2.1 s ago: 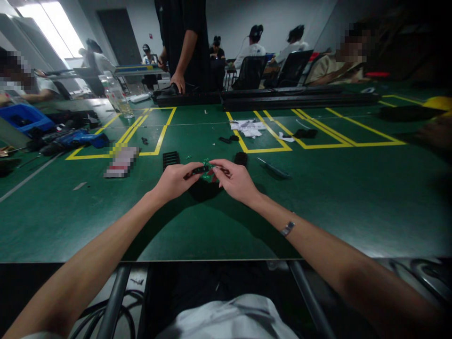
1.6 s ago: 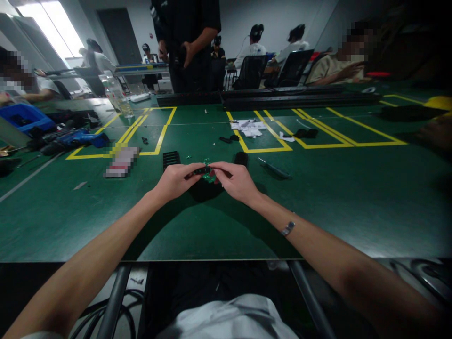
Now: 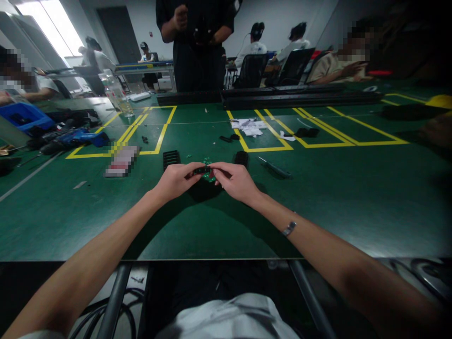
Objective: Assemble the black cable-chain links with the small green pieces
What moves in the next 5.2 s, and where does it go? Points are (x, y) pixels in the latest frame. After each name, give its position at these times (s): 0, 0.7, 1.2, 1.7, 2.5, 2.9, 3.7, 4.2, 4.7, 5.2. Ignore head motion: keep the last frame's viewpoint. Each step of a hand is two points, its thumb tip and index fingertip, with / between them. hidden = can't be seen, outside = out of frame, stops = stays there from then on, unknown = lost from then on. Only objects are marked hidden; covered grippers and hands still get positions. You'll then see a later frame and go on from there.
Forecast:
right hand: (215, 171)/(205, 167) (215, 171)/(206, 167) (215, 171)/(205, 168) (215, 171)/(205, 168) (215, 171)/(205, 167) (215, 171)/(206, 167) (215, 171)/(206, 167) (215, 171)/(206, 167) (217, 168)/(212, 158) (219, 164)/(219, 159)

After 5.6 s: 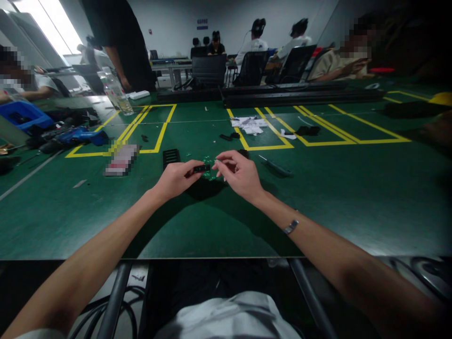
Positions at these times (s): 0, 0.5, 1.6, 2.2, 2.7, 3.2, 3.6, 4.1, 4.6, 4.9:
right hand: (217, 163)/(216, 161) (216, 165)/(214, 163) (216, 164)/(217, 163) (215, 164)/(215, 165) (215, 164)/(214, 164) (215, 164)/(215, 165) (212, 166)/(214, 168) (209, 168)/(211, 173) stops

